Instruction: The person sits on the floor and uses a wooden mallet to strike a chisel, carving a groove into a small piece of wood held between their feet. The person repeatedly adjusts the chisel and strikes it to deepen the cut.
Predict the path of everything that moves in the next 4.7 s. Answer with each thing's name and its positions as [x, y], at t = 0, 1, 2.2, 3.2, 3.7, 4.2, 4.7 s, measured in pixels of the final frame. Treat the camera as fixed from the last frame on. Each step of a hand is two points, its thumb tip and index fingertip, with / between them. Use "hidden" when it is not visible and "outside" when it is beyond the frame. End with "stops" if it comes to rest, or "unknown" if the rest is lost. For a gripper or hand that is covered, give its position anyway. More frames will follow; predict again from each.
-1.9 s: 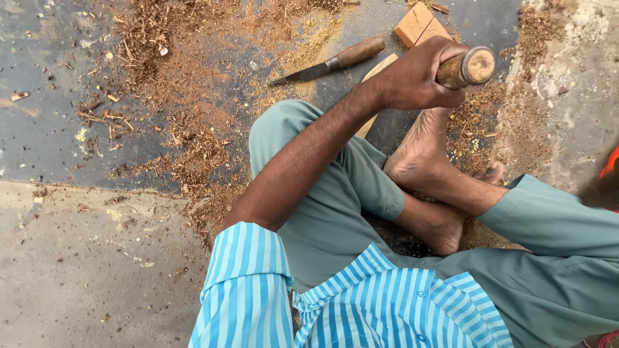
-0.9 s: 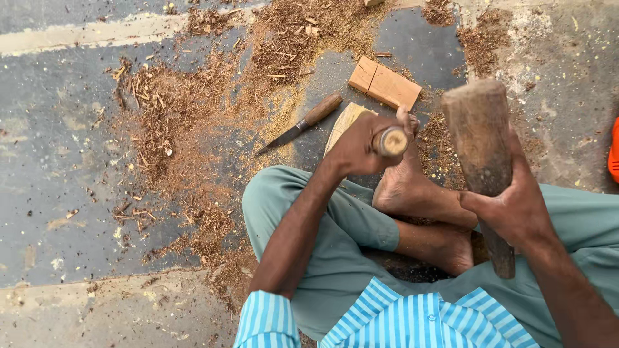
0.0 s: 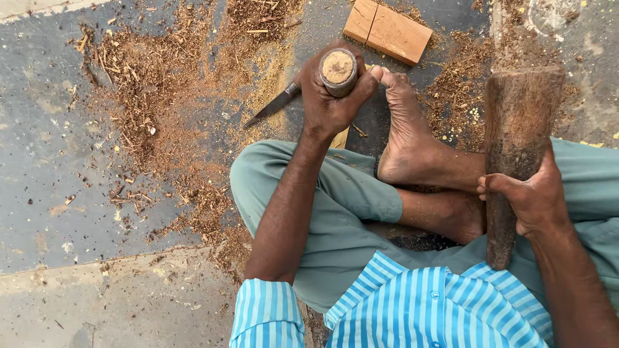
wooden mallet: [516, 155] [563, 73] [451, 43] [453, 60] [429, 103] [436, 103] [521, 142]
wide chisel with blue blade: [337, 79] [351, 88] [344, 83] [350, 94] [324, 71] [298, 48] [271, 25]
left hand: [378, 72]/[363, 71] [383, 85]/[373, 79] [382, 75]/[369, 70] [386, 93]/[375, 61] [372, 121]/[350, 72] [365, 120]/[353, 92] outside
right hand: [485, 177]/[518, 133] [503, 160]/[524, 137] [553, 108]/[476, 54] [451, 130]/[483, 15] [440, 151]/[445, 73] [440, 148]/[429, 71] [504, 158]/[513, 132]

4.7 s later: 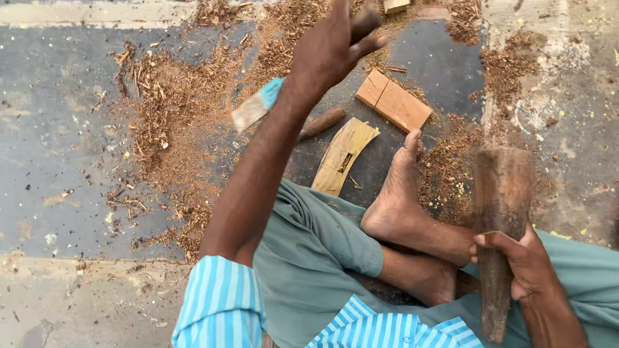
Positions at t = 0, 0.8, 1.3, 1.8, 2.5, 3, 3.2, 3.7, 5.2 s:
wooden mallet: [500, 222] [501, 210] [503, 211] [501, 200] [488, 143] [459, 98] [515, 111] [503, 172] [481, 177]
wide chisel with blue blade: [295, 79] [264, 106] stops
narrow dark chisel with wooden handle: [302, 134] [323, 104] [362, 117] [353, 122] [397, 83] [384, 103] [382, 111] [357, 116] [392, 98]
left hand: [382, 47]/[352, 2] [348, 109]/[343, 95] [393, 119]/[381, 101] [389, 109]/[372, 112] [423, 78]/[413, 75] [404, 95]/[398, 92] [399, 111]/[392, 109] [389, 108]/[378, 112] [414, 102]/[407, 108]
right hand: [482, 234]/[494, 210] [481, 226]/[494, 205] [481, 228]/[495, 202] [472, 239]/[500, 191] [465, 191]/[524, 110] [468, 153]/[493, 74] [487, 148]/[530, 76] [480, 202]/[502, 160] [468, 191]/[475, 164]

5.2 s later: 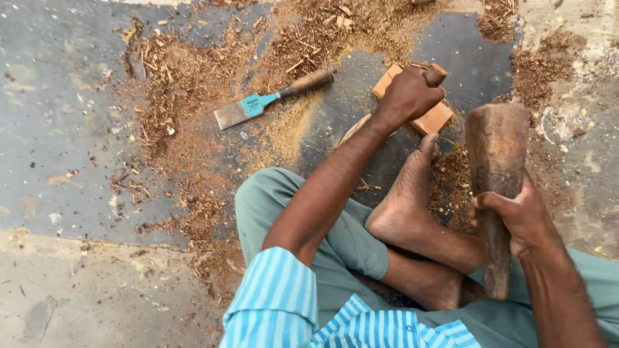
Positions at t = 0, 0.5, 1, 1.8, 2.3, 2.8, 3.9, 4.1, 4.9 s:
wooden mallet: [497, 184] [486, 205] [495, 198] [414, 163] [477, 214] [473, 218] [474, 216] [478, 214] [338, 286]
narrow dark chisel with wooden handle: [411, 95] [362, 92] [343, 132] [349, 171] [345, 199] [334, 185] [333, 163] [328, 191] [345, 194]
left hand: [434, 99]/[425, 106] [440, 103]/[415, 98] [376, 135]/[364, 136] [376, 158]/[373, 145] [351, 235]/[340, 234] [325, 186]/[339, 192] [358, 158]/[337, 152] [341, 185]/[324, 186] [356, 190]/[348, 192]
right hand: [483, 198]/[492, 169] [470, 216]/[486, 188] [469, 219]/[495, 180] [428, 211]/[451, 129] [453, 232]/[479, 196] [449, 245]/[483, 198] [449, 246]/[482, 199] [451, 245]/[492, 192] [366, 316]/[319, 302]

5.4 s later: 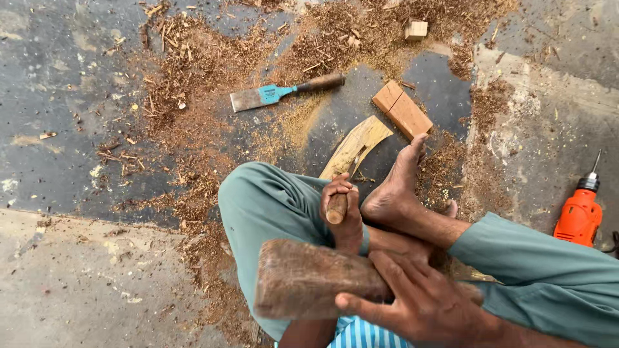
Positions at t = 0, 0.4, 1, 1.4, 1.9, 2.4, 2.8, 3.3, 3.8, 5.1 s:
wooden mallet: [339, 284] [320, 276] [341, 247] [374, 219] [488, 256] [463, 247] [471, 238] [461, 250] [460, 251] [435, 148]
narrow dark chisel with wooden handle: [344, 184] [342, 183] [341, 181] [354, 170] [374, 162] [370, 180] [353, 164] [400, 142] [340, 159] hidden
curved yellow wood piece with groove: [354, 148] [354, 148] [354, 148] [354, 148] [354, 148] [370, 151] [365, 145] stops
left hand: [351, 189]/[342, 191] [357, 187]/[348, 189] [350, 186]/[342, 186] [368, 176]/[359, 172] [398, 146]/[385, 155] [393, 173]/[384, 176] [369, 154]/[362, 159] [428, 129]/[410, 143] [346, 151]/[339, 157] [362, 138]/[358, 129]
right hand: [381, 282]/[344, 263] [359, 296]/[321, 282] [375, 267]/[336, 247] [394, 258]/[388, 213] [473, 278]/[509, 255] [453, 274]/[485, 244] [459, 262]/[495, 229] [453, 274]/[485, 241] [452, 278]/[480, 247] [422, 200]/[455, 129]

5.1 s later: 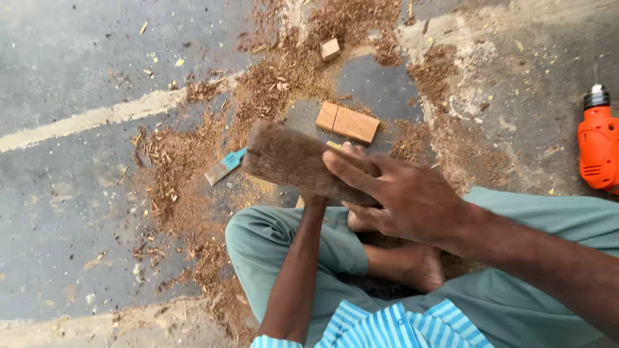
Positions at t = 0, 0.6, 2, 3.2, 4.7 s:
wooden mallet: [317, 168] [399, 136] [383, 157] [453, 177] [445, 186]
narrow dark chisel with wooden handle: hidden hidden hidden [351, 119] [261, 168]
left hand: [325, 159]/[322, 150] [373, 128]/[364, 126] [360, 158]/[356, 149] [381, 116]/[377, 123] [314, 141]/[305, 135]
right hand: [335, 213]/[318, 148] [404, 188]/[423, 127] [422, 196]/[408, 135] [444, 177]/[447, 176] [390, 130]/[397, 101]

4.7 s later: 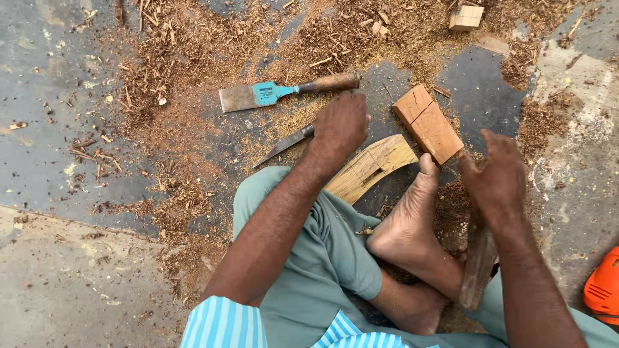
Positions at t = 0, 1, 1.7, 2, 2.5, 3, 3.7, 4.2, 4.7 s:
wooden mallet: [481, 246] [512, 284] [488, 284] [495, 287] [533, 307] [469, 225] [526, 245] [528, 259] [559, 287]
wide chisel with blue blade: [291, 90] [364, 139] [373, 140] [366, 144] [381, 144] [373, 142] [361, 138] [376, 136] hidden
narrow dark chisel with wooden handle: [309, 130] [416, 227] stops
left hand: [364, 114]/[357, 100] [404, 143]/[388, 139] [413, 147]/[403, 121] [403, 160]/[390, 155] [406, 169]/[413, 151] [389, 151]/[398, 132] [397, 164]/[387, 160] [400, 160]/[396, 151] [399, 192]/[414, 168]
right hand: [459, 156]/[488, 129] [477, 312]/[500, 274] [451, 324]/[503, 267] [450, 344]/[545, 292] outside/[604, 342] [426, 297]/[495, 222] [463, 311]/[585, 275] [469, 329]/[597, 299] [469, 336]/outside

